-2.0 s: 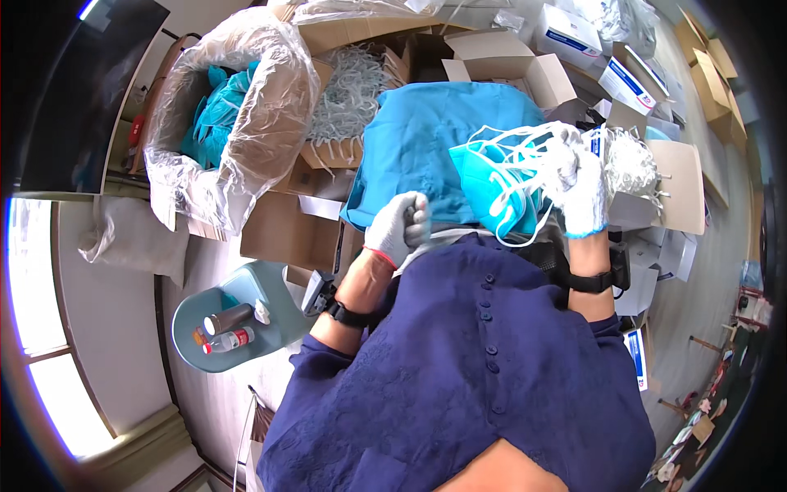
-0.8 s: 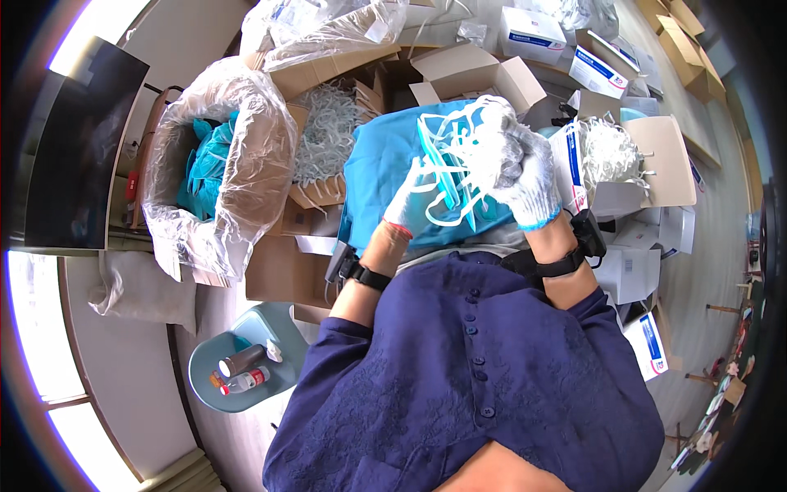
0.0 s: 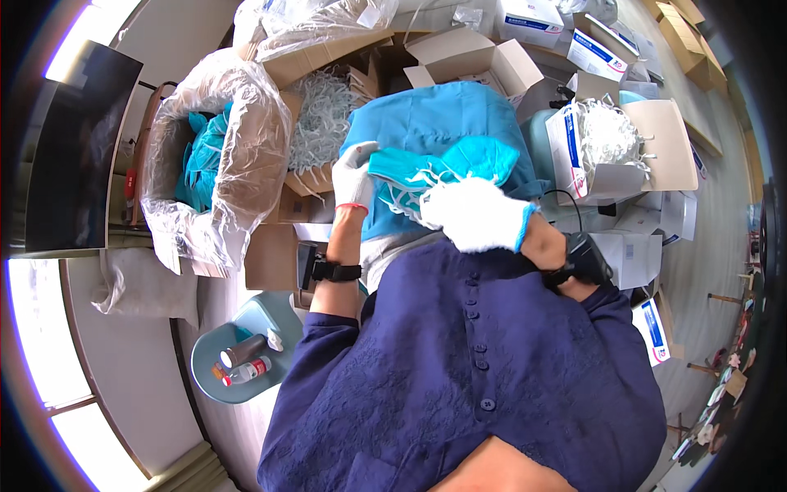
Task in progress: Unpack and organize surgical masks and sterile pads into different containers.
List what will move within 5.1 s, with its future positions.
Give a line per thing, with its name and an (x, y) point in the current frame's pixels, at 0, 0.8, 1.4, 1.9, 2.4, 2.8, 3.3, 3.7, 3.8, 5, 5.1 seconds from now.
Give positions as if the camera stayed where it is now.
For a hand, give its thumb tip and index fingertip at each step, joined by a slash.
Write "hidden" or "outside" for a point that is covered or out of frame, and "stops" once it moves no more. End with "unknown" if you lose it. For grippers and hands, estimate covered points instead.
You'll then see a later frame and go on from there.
bunch of teal masks with white straps: (440, 170) (447, 189) (478, 210) (478, 210) (478, 210) (478, 210) (478, 210) (478, 210) (478, 210) (478, 210) (409, 194)
teal folded mask: hidden (471, 140) (419, 125) (404, 156) (423, 162) (440, 155) (405, 132) (399, 145) (373, 150) (319, 178) (329, 193)
left hand: (372, 158)/(378, 145) (449, 145)/(442, 141) (419, 138)/(407, 130) (420, 162)/(425, 163) (429, 176)/(430, 193) (416, 173)/(445, 216) (416, 156)/(418, 163) (408, 167)/(408, 169) (361, 171)/(371, 178) (291, 175)/(293, 163) (296, 189)/(305, 175)
right hand: (449, 226)/(439, 218) (451, 237)/(438, 226) (455, 159)/(463, 134) (520, 133)/(522, 134) (486, 148)/(481, 141) (466, 150)/(471, 156) (439, 159)/(452, 143) (447, 168)/(444, 159) (484, 146)/(479, 138) (465, 173)/(463, 159) (429, 188)/(429, 171)

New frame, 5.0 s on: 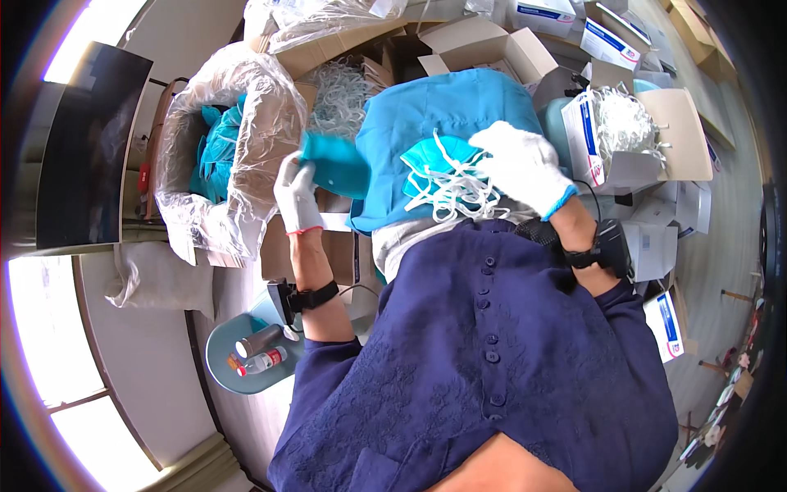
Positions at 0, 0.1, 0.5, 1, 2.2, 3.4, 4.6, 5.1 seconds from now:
bunch of teal masks with white straps: (445, 170) (431, 170) (434, 193) stops
teal folded mask: (336, 165) (346, 180) (404, 226) (424, 226) (405, 195) (404, 222) (411, 224) (396, 214)
teal folded mask: hidden hidden (408, 145) (426, 151) (403, 121) (424, 126) (396, 126) (383, 128)
left hand: (307, 163)/(310, 151) (313, 176)/(322, 162) (415, 168)/(410, 169) (435, 163)/(429, 172) (387, 134)/(390, 131) (412, 142)/(413, 152) (395, 142)/(406, 155) (372, 142)/(375, 141)
right hand: (482, 157)/(479, 144) (446, 172)/(446, 156) (437, 152)/(440, 151) (437, 136)/(434, 151) (434, 158)/(433, 161) (446, 111)/(452, 100) (430, 149)/(427, 139) (427, 157)/(428, 161)

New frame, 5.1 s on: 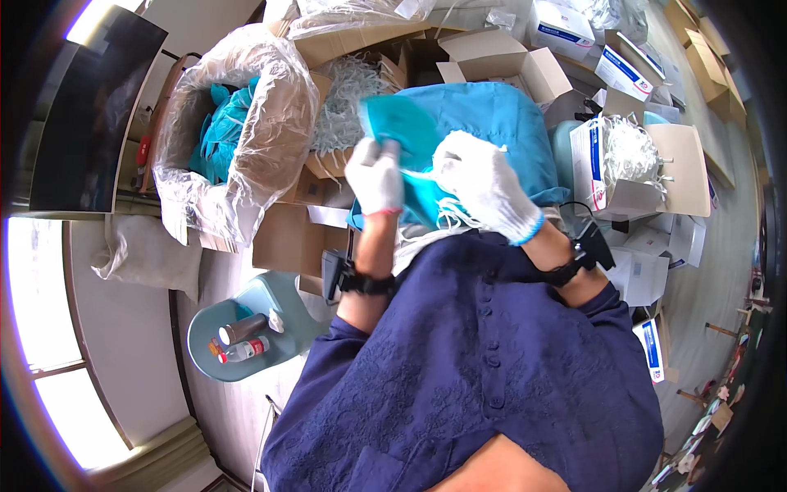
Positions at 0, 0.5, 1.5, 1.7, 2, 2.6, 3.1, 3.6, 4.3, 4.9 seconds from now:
teal folded mask: (403, 216) (389, 206) (405, 229) (424, 242) (436, 244) (439, 232) (439, 235) (418, 230) (427, 243) (397, 231)
teal folded mask: (401, 129) (415, 130) (422, 204) (450, 222) (459, 224) (460, 216) (461, 221) (433, 222) (446, 238) (406, 227)
teal folded mask: hidden hidden (446, 157) (450, 154) (456, 143) (465, 139) (460, 160) (458, 172) (470, 200) (431, 137)
left hand: (387, 142)/(390, 141) (377, 120)/(388, 129) (422, 150)/(421, 157) (463, 180)/(446, 169) (452, 175)/(446, 157) (443, 165)/(433, 135) (453, 165)/(445, 161) (432, 169)/(434, 162) (440, 184)/(452, 174) (392, 140)/(398, 150)
right hand: (444, 164)/(444, 168) (446, 147)/(443, 132) (470, 173)/(472, 168) (472, 165)/(472, 164) (468, 168)/(464, 167) (473, 152)/(464, 162) (474, 172)/(469, 164) (515, 136)/(511, 114) (482, 189)/(480, 188) (468, 163)/(464, 113)

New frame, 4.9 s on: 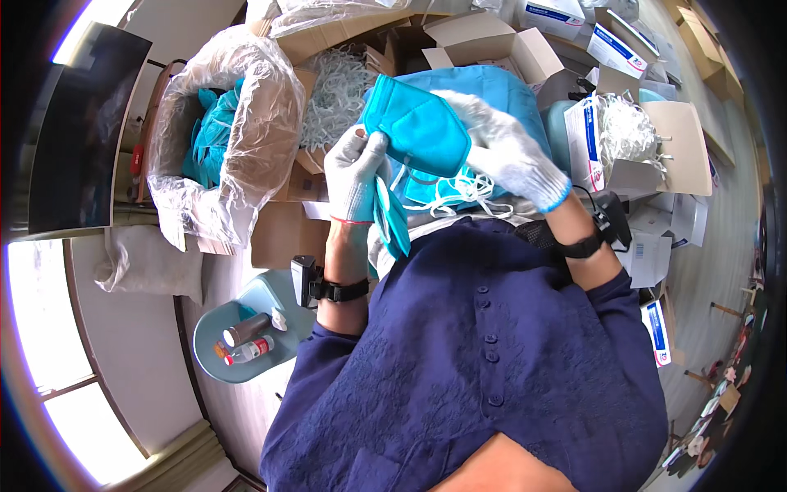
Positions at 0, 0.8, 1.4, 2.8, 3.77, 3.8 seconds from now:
teal folded mask: (386, 224) (373, 188) (408, 193) (279, 99) hidden hidden
teal folded mask: (396, 219) (382, 184) (409, 180) (280, 96) hidden hidden
teal folded mask: (416, 125) (354, 99) (392, 155) (279, 91) hidden hidden
teal folded mask: (440, 189) (440, 189) (440, 189) (440, 189) (430, 135) (436, 136)
bundle of white elastic straps: (470, 193) (470, 193) (470, 193) (448, 175) (435, 182) (435, 182)
left hand: (376, 132)/(383, 141) (339, 126)/(337, 132) (348, 118)/(359, 129) (265, 111)/(270, 114) (416, 149)/(413, 146) (420, 148)/(418, 144)
right hand: (455, 151)/(449, 99) (476, 145)/(462, 131) (420, 170)/(415, 176) (479, 129)/(472, 126) (451, 152)/(446, 109) (450, 143)/(448, 102)

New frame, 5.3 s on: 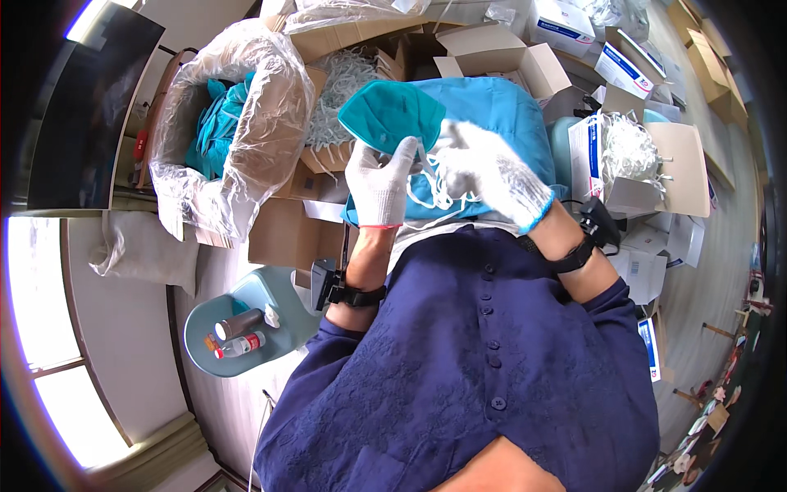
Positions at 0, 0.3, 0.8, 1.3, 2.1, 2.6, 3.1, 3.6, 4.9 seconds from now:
teal folded mask: (391, 116) (405, 125) (417, 153) (447, 146) (403, 106) (335, 130) (320, 170) (285, 129) hidden
bundle of white elastic straps: (445, 187) (445, 187) (445, 187) (445, 187) (445, 187) (444, 170) (445, 170) (444, 175) (564, 72)
left hand: (409, 136)/(404, 132) (415, 150)/(410, 143) (398, 167)/(408, 164) (425, 162)/(423, 158) (397, 137)/(392, 134) (326, 147)/(326, 148) (298, 185)/(303, 187) (274, 154)/(278, 154) (433, 117)/(423, 99)
right hand: (448, 150)/(435, 145) (450, 148)/(452, 144) (470, 138)/(465, 103) (455, 139)/(455, 126) (446, 157)/(427, 128) (476, 187)/(464, 190) (425, 160)/(446, 132) (449, 173)/(440, 171) (555, 82)/(558, 83)

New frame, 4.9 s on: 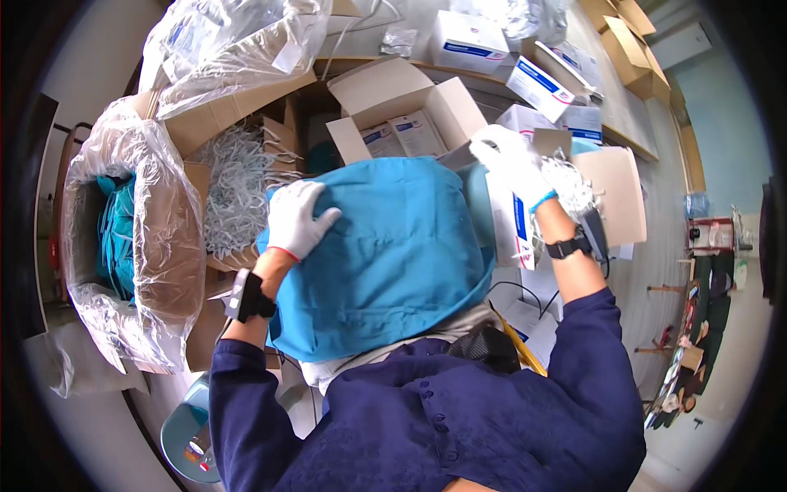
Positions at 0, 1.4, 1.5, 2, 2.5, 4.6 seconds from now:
stack of packaged masks: hidden (391, 150) (402, 153) (432, 119) (414, 280) (404, 321)
single white mask packet: hidden hidden hidden hidden (388, 245) (362, 269)
left hand: (335, 212)/(320, 189) (317, 209)/(318, 199) (319, 205)/(319, 198) (323, 195)/(315, 182) (376, 278)/(383, 227) (360, 302)/(342, 288)
right hand: (475, 146)/(477, 142) (386, 146)/(398, 131) (394, 141)/(403, 135) (438, 109)/(423, 93) (424, 250)/(403, 243) (409, 232)/(420, 230)

